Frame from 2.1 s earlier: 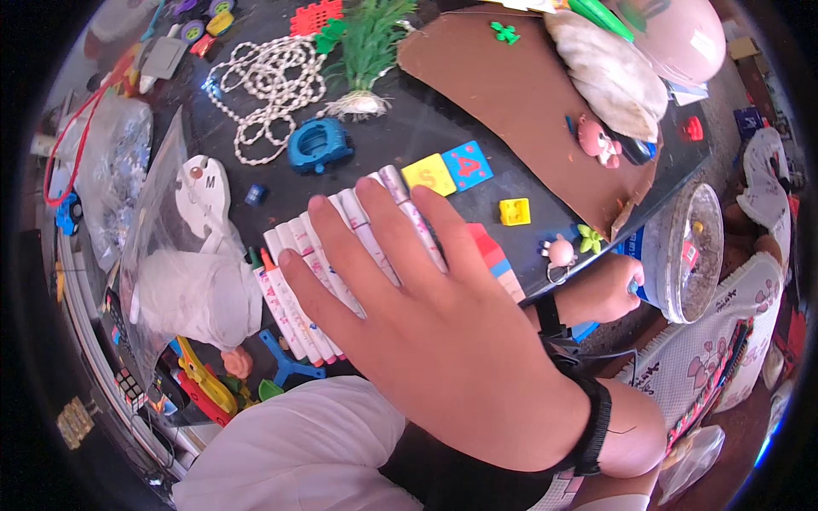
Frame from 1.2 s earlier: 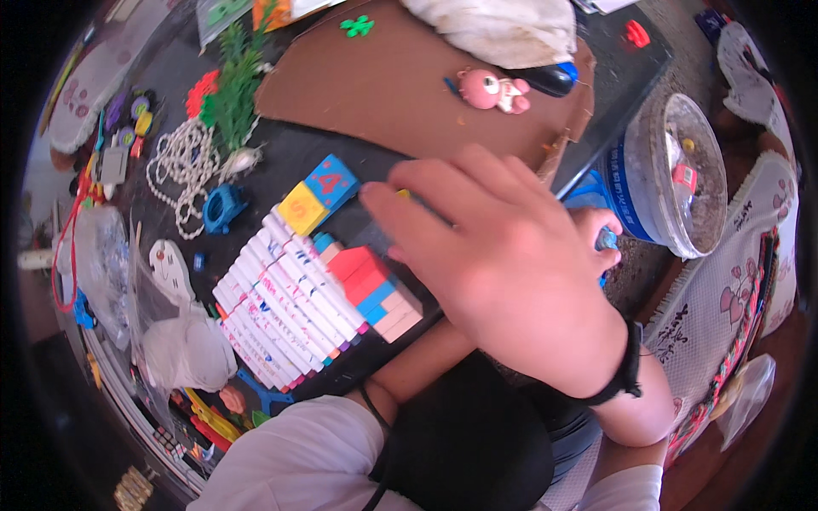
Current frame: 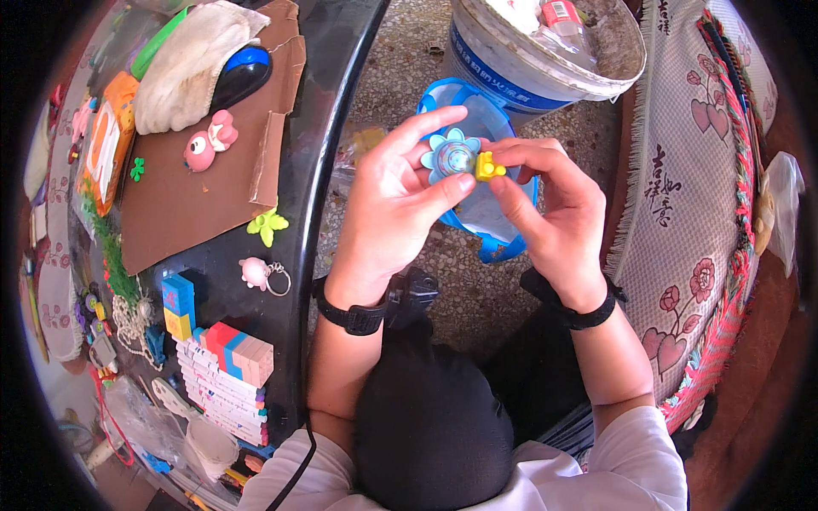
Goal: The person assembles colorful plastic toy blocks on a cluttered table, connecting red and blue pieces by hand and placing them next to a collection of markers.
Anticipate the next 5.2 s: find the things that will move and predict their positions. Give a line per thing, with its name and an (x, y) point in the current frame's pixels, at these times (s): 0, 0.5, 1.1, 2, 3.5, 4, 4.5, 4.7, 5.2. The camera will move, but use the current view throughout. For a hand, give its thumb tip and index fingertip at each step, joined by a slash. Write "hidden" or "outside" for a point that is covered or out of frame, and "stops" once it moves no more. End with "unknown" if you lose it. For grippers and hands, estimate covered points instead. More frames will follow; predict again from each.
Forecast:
small yellow brick: (488, 166) (495, 172) (501, 175) (482, 174) (487, 190) (449, 178) (193, 279) (200, 271) (204, 287)
blue flower-shaped toy: (451, 156) (460, 164) (472, 195) (472, 170) (469, 171) (442, 183) (199, 284) (206, 277) (214, 288)
left hand: (473, 183)/(462, 113) (450, 151)/(466, 124) (468, 180)/(478, 164) (497, 189)/(495, 143) (483, 163)/(482, 129) (458, 140)/(470, 139) (466, 148)/(471, 144) (465, 145)/(469, 141) (464, 140)/(467, 139)
right hand: (496, 185)/(498, 160) (503, 192)/(507, 165) (512, 188)/(506, 167) (499, 199)/(495, 171) (478, 210)/(492, 140) (455, 213)/(478, 106) (243, 295)/(168, 243) (247, 290)/(176, 235) (252, 304)/(186, 255)

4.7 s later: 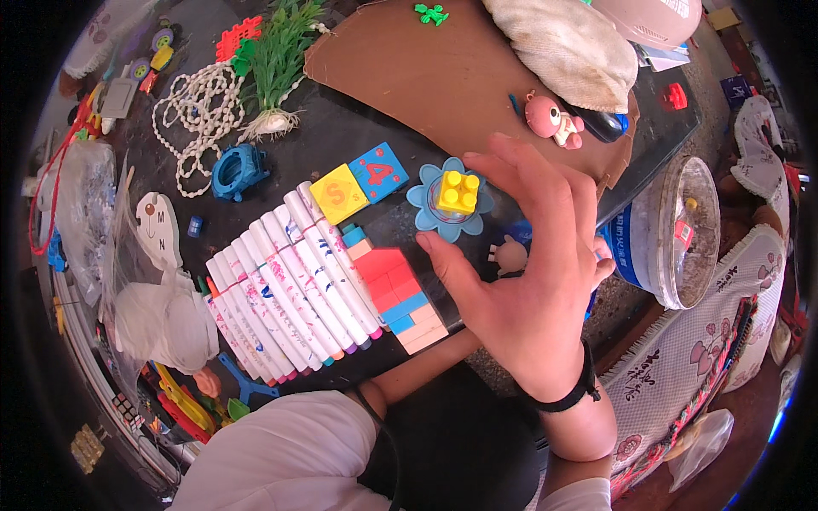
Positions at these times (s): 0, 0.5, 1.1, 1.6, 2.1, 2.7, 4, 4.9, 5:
small yellow brick: (458, 192) (427, 201) (414, 151) stops
blue flower-shaped toy: (449, 201) (434, 213) stops
rounded red block: (675, 96) (675, 96) (675, 96) (675, 96) (675, 96) (675, 96) (570, 178) (312, 295) (316, 308)
left hand: (586, 263)/(587, 262) (586, 259)/(585, 258) (590, 261)/(591, 258) (591, 276)/(591, 275) (607, 272)/(605, 267) (704, 219)/(699, 217) (579, 187)/(578, 148) (341, 274)/(307, 278) (350, 290)/(321, 288)
right hand: (452, 244)/(496, 147) (431, 255)/(461, 163) (603, 312)/(642, 280) (642, 447)/(624, 471) (645, 439)/(608, 464) (627, 440)/(593, 453) (614, 438)/(583, 462) (418, 331)/(443, 278) (390, 332)/(422, 267)

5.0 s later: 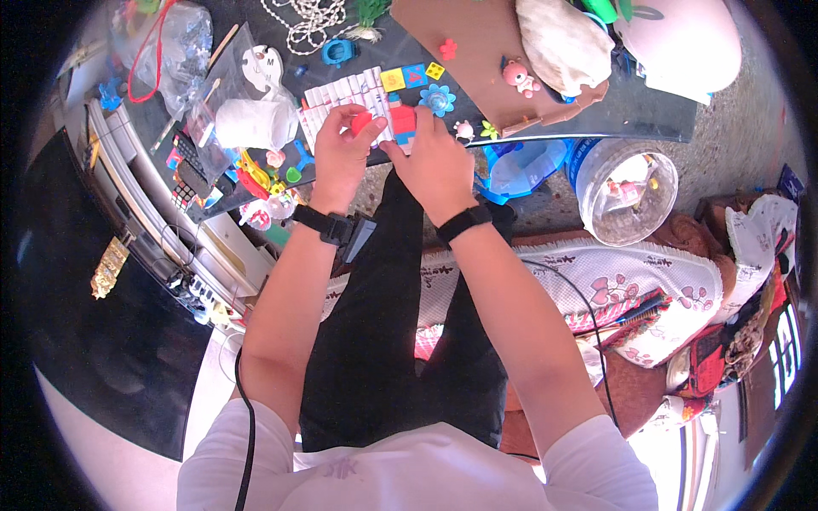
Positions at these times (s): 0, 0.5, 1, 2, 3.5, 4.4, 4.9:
rounded red block: (362, 124) (352, 124) (384, 141) (524, 210) (356, 193) (432, 212) (499, 203)
red brick cluster: (403, 119) (401, 130) (420, 154) (563, 243) (387, 183) (464, 205) (521, 205)
blue and beige brick stack: (405, 138) (416, 150) (428, 172) (561, 253) (414, 189) (485, 211) (574, 217)
small teal and beige block: (394, 100) (387, 109) (395, 132) (543, 212) (363, 181) (443, 201) (507, 195)
left hand: (383, 120)/(367, 114) (370, 124)/(368, 122) (407, 139)/(403, 132) (543, 219)/(539, 209) (370, 186)/(379, 176) (450, 201)/(454, 192) (505, 200)/(510, 192)
right hand: (396, 144)/(423, 118) (400, 153)/(416, 126) (406, 173)/(431, 146) (548, 248)/(553, 235) (398, 198)/(414, 173) (464, 220)/(469, 196) (557, 219)/(575, 199)

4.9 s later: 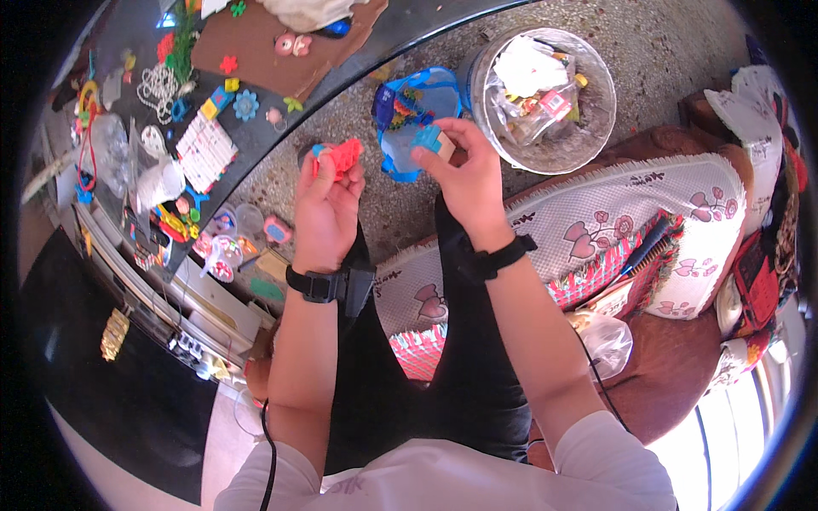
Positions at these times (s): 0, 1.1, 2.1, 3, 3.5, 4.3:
rounded red block: (320, 164) (269, 110) (246, 105) hidden hidden hidden
red brick cluster: (344, 155) (276, 90) (273, 89) (236, 110) (212, 126) (233, 214)
blue and beige brick stack: (435, 142) hidden hidden outside stops
small teal and beige block: (320, 151) (275, 105) (250, 95) (287, 82) (232, 89) (243, 146)
dark blue rounded blocks: hidden hidden hidden (406, 111) (289, 53) (264, 94)
teal flat brick: hidden hidden hidden (402, 123) (291, 63) (262, 103)
left hand: (318, 156)/(331, 147) (283, 109)/(275, 89) (261, 101)/(253, 79) (290, 94)/(281, 78) (240, 98)/(228, 83) (235, 163)/(253, 136)
right hand: (412, 154)/(434, 124) (395, 2)/outside (424, 110)/(430, 105) (404, 131)/(403, 98) (296, 71)/(282, 44) (259, 180)/(247, 174)

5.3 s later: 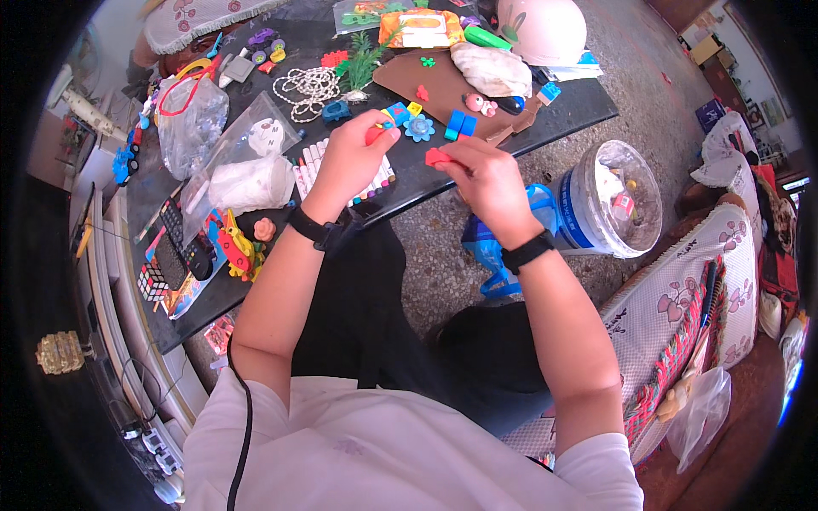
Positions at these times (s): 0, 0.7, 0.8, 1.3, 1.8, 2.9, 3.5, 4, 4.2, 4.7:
rounded red block: (374, 134) (392, 140) (394, 141) (407, 145) (407, 139) (392, 132) (405, 142) (419, 140) (394, 138) (378, 142)
small teal and beige block: (387, 126) (409, 138) (413, 139) (429, 148) (493, 130) (500, 116) stops
left hand: (398, 134)/(396, 129) (407, 156)/(418, 145) (409, 157)/(420, 146) (422, 160)/(428, 141) (414, 154)/(430, 125) (378, 125)/(392, 116) (391, 139)/(396, 128) (410, 141)/(405, 132) (391, 138)/(391, 130) (375, 153)/(376, 129)
right hand: (444, 166)/(444, 154) (444, 191)/(438, 159) (444, 194)/(438, 161) (428, 157)/(433, 139) (490, 131)/(494, 123) (426, 167)/(428, 161) (422, 170)/(431, 154) (437, 176)/(447, 155) (489, 146)/(493, 120) (454, 135)/(460, 107)

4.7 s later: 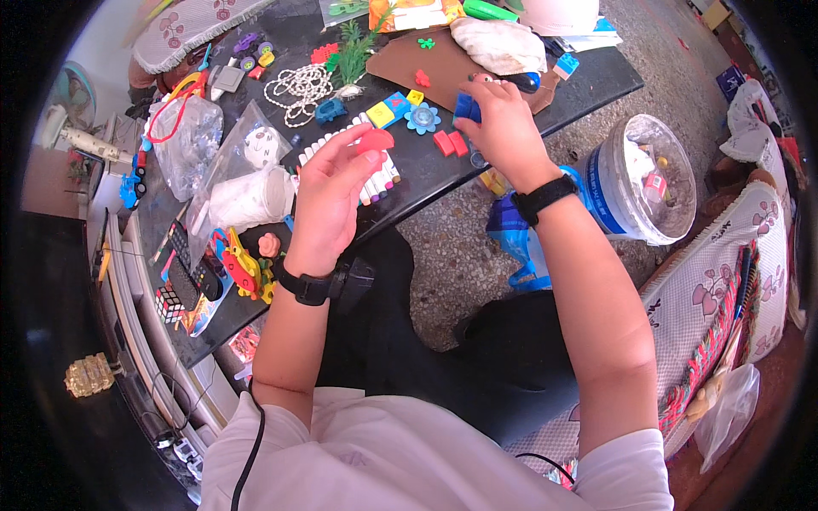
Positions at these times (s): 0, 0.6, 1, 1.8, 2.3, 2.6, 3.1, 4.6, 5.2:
rounded red block: (374, 141) (389, 115) (390, 109) (394, 95) (387, 101) (393, 100) (405, 106) (396, 104) (411, 104)
dark blue rounded blocks: (468, 107) (466, 106) (454, 98) (426, 102) (419, 106) (423, 109) (436, 119) (429, 109) (470, 91)
teal flat brick: (452, 113) (442, 103) (435, 96) (409, 99) (404, 105) (409, 104) (422, 114) (417, 92) (398, 93)
left hand: (372, 154)/(372, 126) (390, 116)/(390, 102) (419, 89)/(418, 90) (400, 89)/(416, 83) (401, 94)/(410, 86) (408, 98)/(412, 87) (422, 106)/(426, 93) (420, 99)/(422, 82) (381, 79)/(400, 71)
right hand: (464, 121)/(466, 89) (465, 122)/(468, 93) (447, 117)/(451, 78) (415, 119)/(423, 84) (412, 127)/(419, 87) (420, 138)/(422, 92) (431, 139)/(433, 95) (423, 132)/(426, 88) (470, 111)/(462, 72)

